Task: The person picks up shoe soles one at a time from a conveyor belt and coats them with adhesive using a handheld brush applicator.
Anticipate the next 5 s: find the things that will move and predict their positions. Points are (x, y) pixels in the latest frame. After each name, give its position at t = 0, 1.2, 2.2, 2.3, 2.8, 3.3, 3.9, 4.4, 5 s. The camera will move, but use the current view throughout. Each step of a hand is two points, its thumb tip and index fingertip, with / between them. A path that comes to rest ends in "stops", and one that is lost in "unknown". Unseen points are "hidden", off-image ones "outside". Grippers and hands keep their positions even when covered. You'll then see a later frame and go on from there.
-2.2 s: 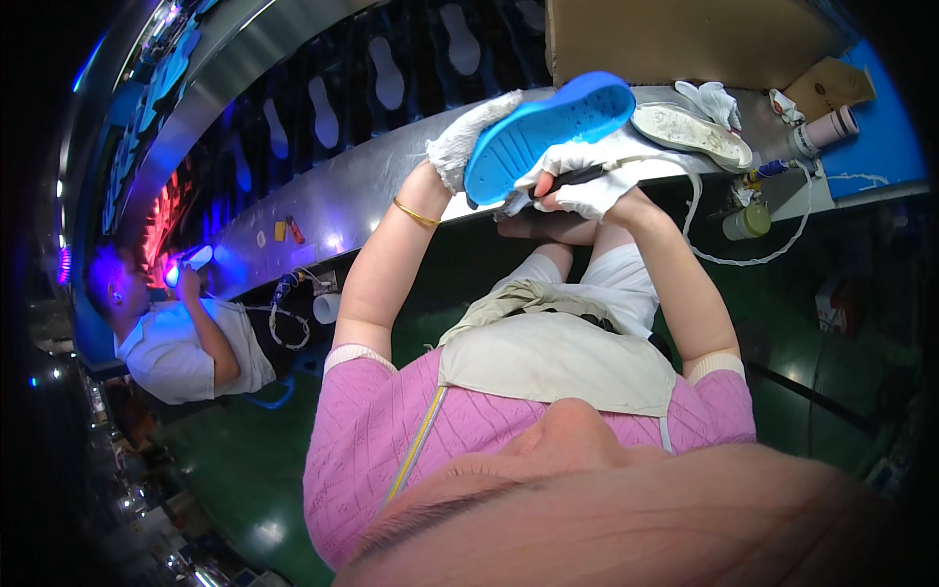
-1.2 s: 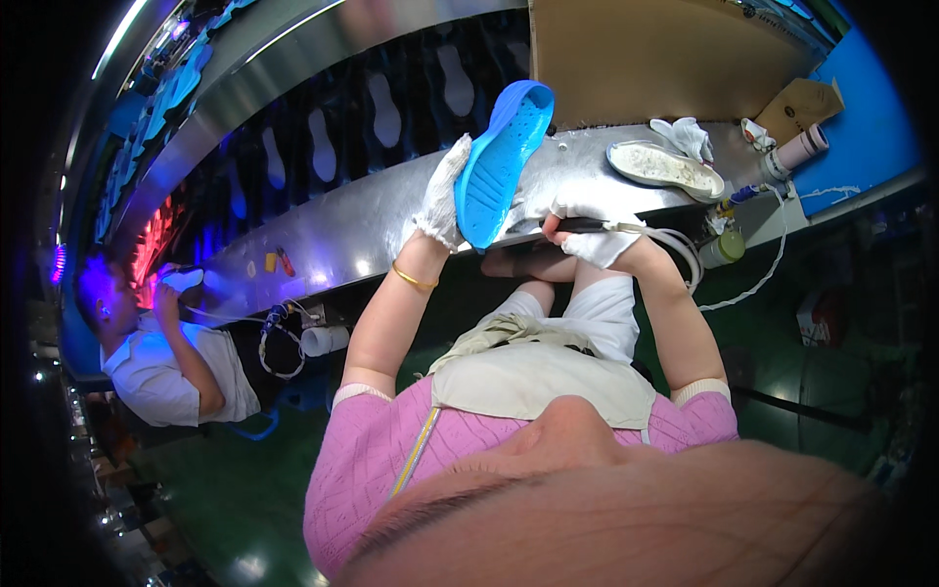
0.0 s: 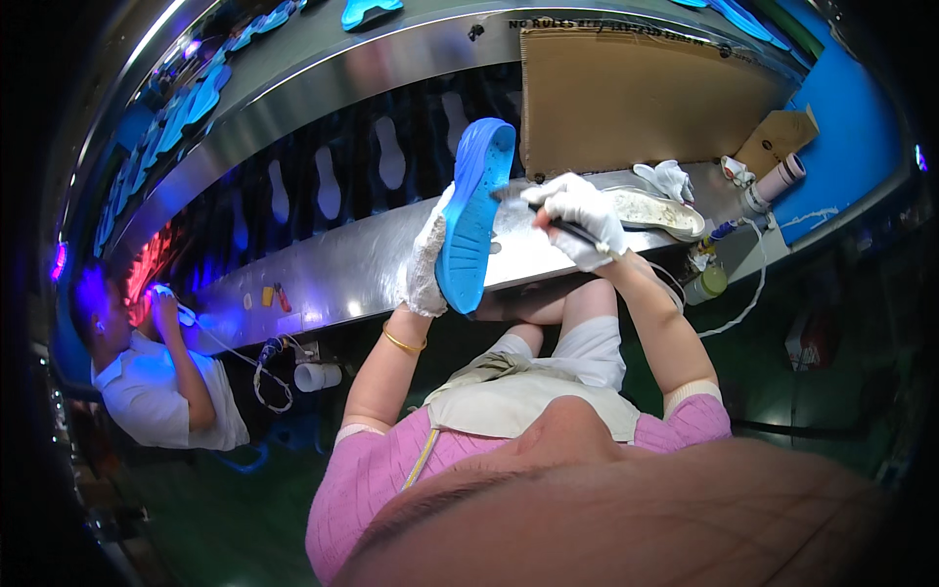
black glue brush with hose: (559, 222) (568, 215) (510, 203) (524, 212) (575, 251) (535, 236) (515, 288) (544, 311) (519, 287)
blue shoe sole: (474, 214) (298, 27) (298, 27) (298, 27) (298, 27) hidden hidden hidden hidden
blue shoe sole: hidden hidden (198, 104) (197, 106) (433, 316) (495, 298) (478, 292) (500, 301) (433, 220)
left hand: (437, 219)/(468, 191) (222, 91)/(217, 63) (195, 114)/(186, 112) (182, 119)/(179, 113) (355, 189)/(385, 229) (424, 246)/(484, 230) (420, 239)/(472, 233) (460, 273)/(510, 277) (384, 235)/(457, 192)
right hand: (555, 228)/(547, 225) (548, 222)/(554, 207) (491, 211)/(488, 181) (507, 218)/(507, 193) (558, 254)/(563, 238) (515, 240)/(522, 227) (494, 297)/(494, 276) (526, 316)/(529, 304) (502, 293)/(504, 281)

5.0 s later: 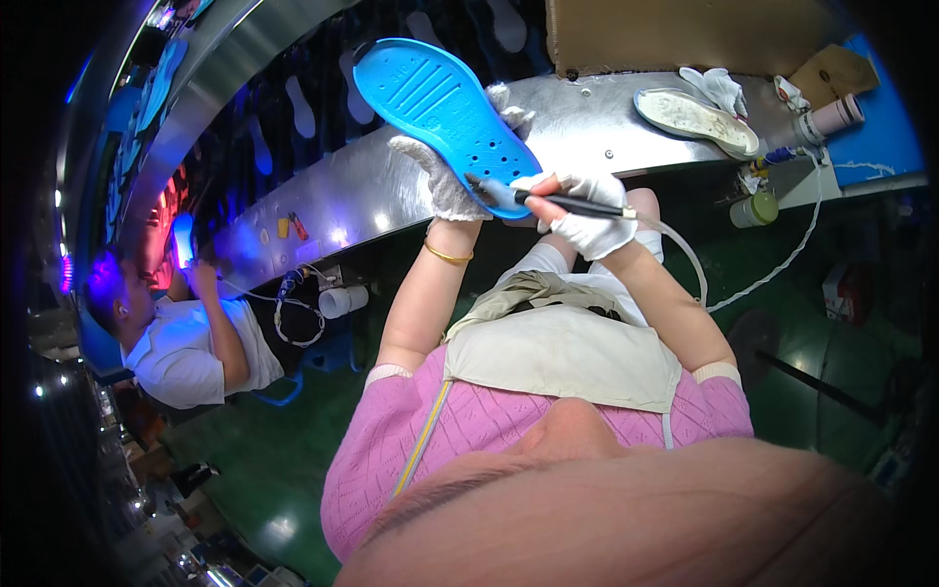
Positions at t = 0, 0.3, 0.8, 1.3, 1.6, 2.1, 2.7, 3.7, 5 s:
black glue brush with hose: (553, 201) (556, 184) (561, 185) (561, 169) (568, 147) (585, 146) (568, 181) (564, 186) (549, 203)
blue shoe sole: (448, 125) (429, 109) (507, 105) (508, 134) (506, 134) (451, 143) (532, 185) (485, 139) (487, 81)
left hand: (390, 148)/(473, 92) (369, 149)/(465, 73) (458, 107)/(517, 92) (514, 89)/(517, 102) (502, 87)/(517, 104) (413, 100)/(474, 98) (477, 139)/(532, 130) (419, 115)/(489, 96) (419, 94)/(489, 74)
right hand: (533, 209)/(535, 195) (539, 191)/(539, 182) (544, 207)/(544, 191) (543, 190)/(539, 176) (555, 172)/(555, 163) (567, 152)/(573, 139) (547, 184)/(554, 160) (540, 193)/(540, 181) (531, 205)/(532, 202)

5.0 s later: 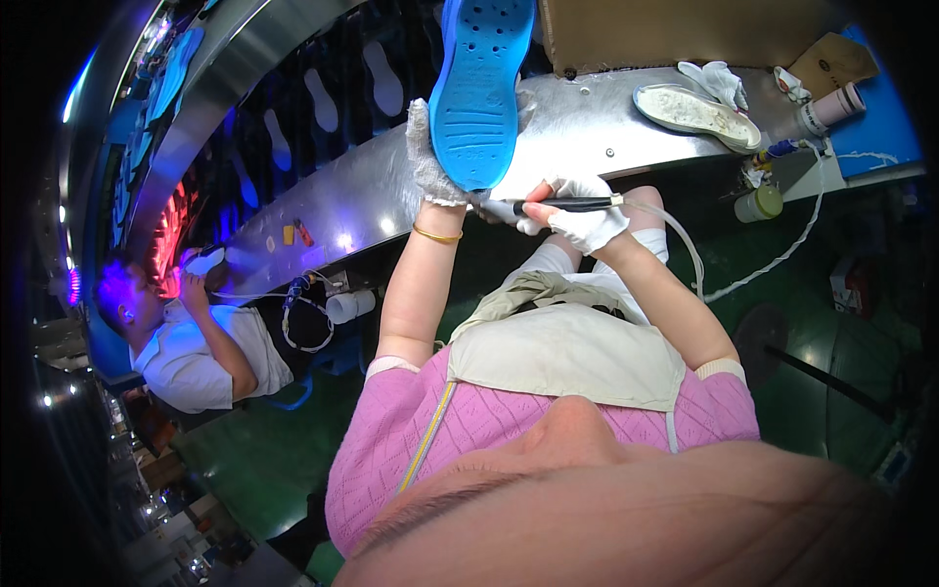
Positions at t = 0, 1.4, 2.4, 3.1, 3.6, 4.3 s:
black glue brush with hose: (547, 205) (551, 194) (593, 95) (603, 103) (569, 205) (595, 129)
blue shoe sole: (480, 85) (505, 99) (519, 148) (516, 147) (456, 105) outside
left hand: (412, 101)/(482, 77) (451, 99)/(515, 91) (466, 142)/(532, 129) (459, 144)/(523, 135) (395, 116)/(462, 92) (247, 5)/outside
right hand: (529, 208)/(530, 205) (524, 190)/(525, 183) (572, 101)/(575, 96) (588, 114)/(593, 109) (560, 209)/(549, 201) (579, 139)/(587, 130)

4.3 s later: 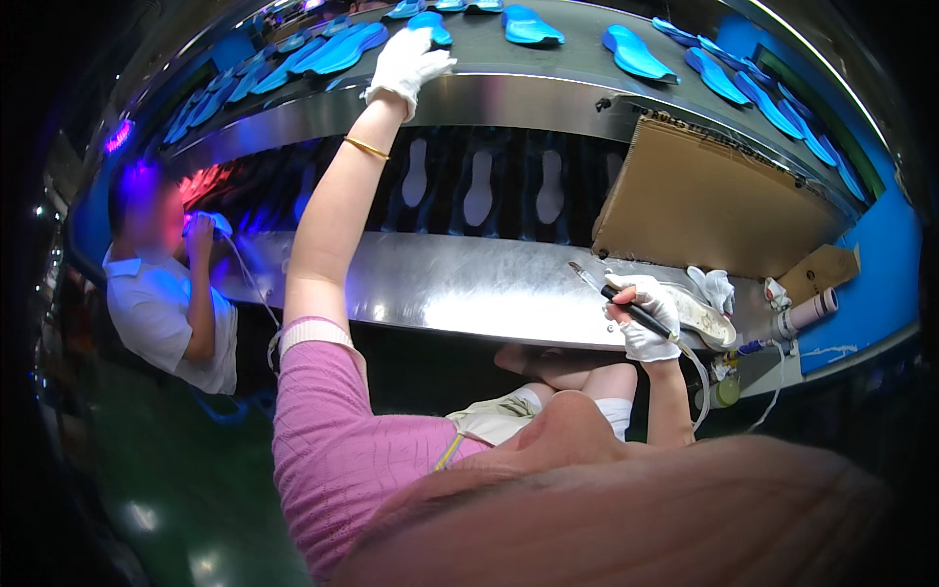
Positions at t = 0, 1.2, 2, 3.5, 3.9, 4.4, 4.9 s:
black glue brush with hose: (624, 304) (600, 293) (632, 337) (577, 369) (577, 348) (565, 350) (583, 348)
blue shoe sole: (343, 50) (314, 61) (508, 354) (539, 338) (517, 280) (517, 244) (576, 279)
left hand: (425, 58)/(441, 32) (322, 78)/(318, 71) (485, 267)/(541, 286) (509, 306)/(553, 322) (468, 266)/(537, 259) (447, 246)/(541, 226) (544, 260)/(581, 262)
right hand: (609, 308)/(618, 303) (584, 297)/(593, 286) (611, 335)/(622, 325) (568, 364)/(571, 362) (553, 350)/(555, 346) (552, 345)/(554, 345) (563, 360)/(567, 348)

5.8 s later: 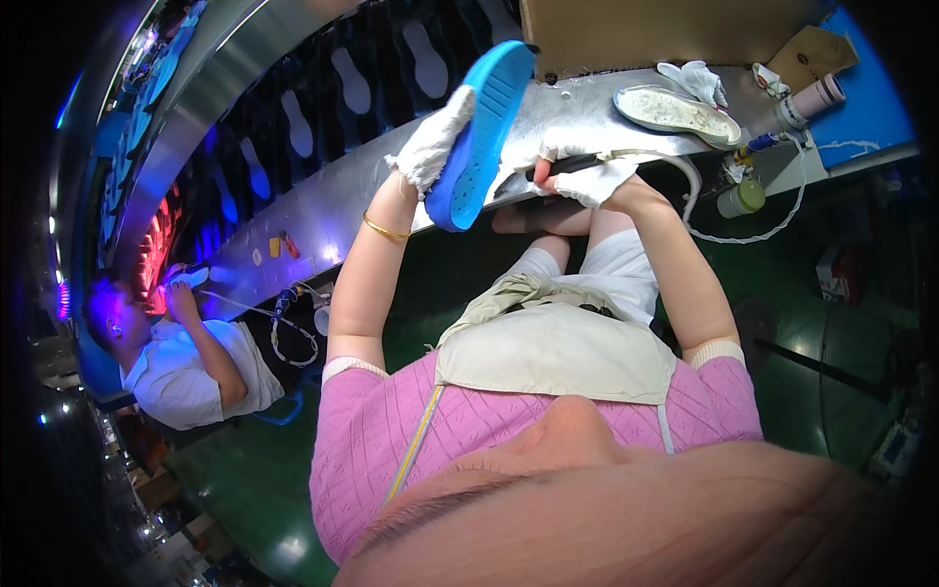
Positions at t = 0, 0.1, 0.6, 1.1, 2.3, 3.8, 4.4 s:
black glue brush with hose: (555, 167) (561, 160) (571, 148) (539, 167) (534, 208) (545, 186) (565, 164)
blue shoe sole: (481, 136) (453, 112) (493, 175) (500, 172) (462, 103) (515, 119) (525, 139)
left hand: (466, 90)/(489, 113) (404, 85)/(452, 89) (457, 163)/(500, 148) (444, 144)/(498, 126) (401, 147)/(473, 105) (461, 88)/(496, 105) (489, 103)/(517, 122)
right hand: (541, 187)/(542, 167) (546, 176)/(550, 164) (546, 150)/(556, 137) (521, 178)/(524, 154) (518, 208)/(516, 194) (524, 208)/(522, 197) (555, 185)/(552, 177)

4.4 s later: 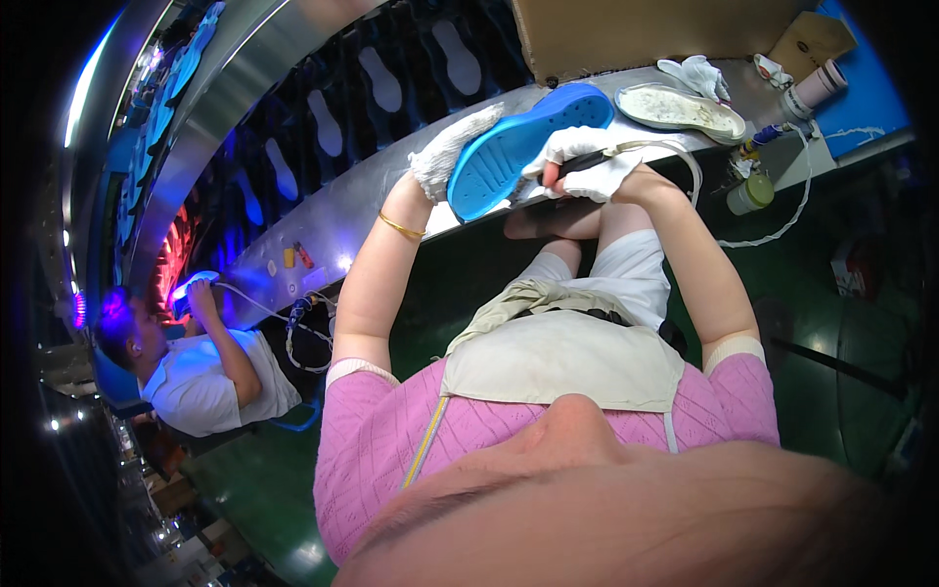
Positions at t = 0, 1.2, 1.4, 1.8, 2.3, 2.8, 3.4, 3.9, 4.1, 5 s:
black glue brush with hose: (565, 166) (585, 168) (542, 192) (600, 146) (577, 129) (576, 128) (564, 131) (580, 121) (567, 128) (611, 159)
blue shoe sole: (525, 144) (487, 146) (458, 124) (299, 63) (204, 32) (223, 23) stops
blue shoe sole: hidden hidden hidden hidden hidden hidden hidden (156, 126) (160, 118) (494, 242)
left hand: (488, 109)/(518, 127) (435, 141)/(480, 125) (399, 133)/(465, 113) (226, 100)/(305, 29) (221, 40)/(217, 28) (188, 87)/(172, 67) (200, 79)/(192, 68) (162, 146)/(155, 132) (167, 133)/(161, 130) (398, 142)/(461, 146)
right hand: (557, 187)/(553, 180) (579, 175)/(571, 166) (540, 200)/(525, 195) (579, 156)/(581, 149) (559, 143)/(565, 132) (563, 139)/(566, 128) (549, 145)/(552, 132) (570, 132)/(574, 120) (552, 138)/(557, 124) (586, 164)/(596, 149)

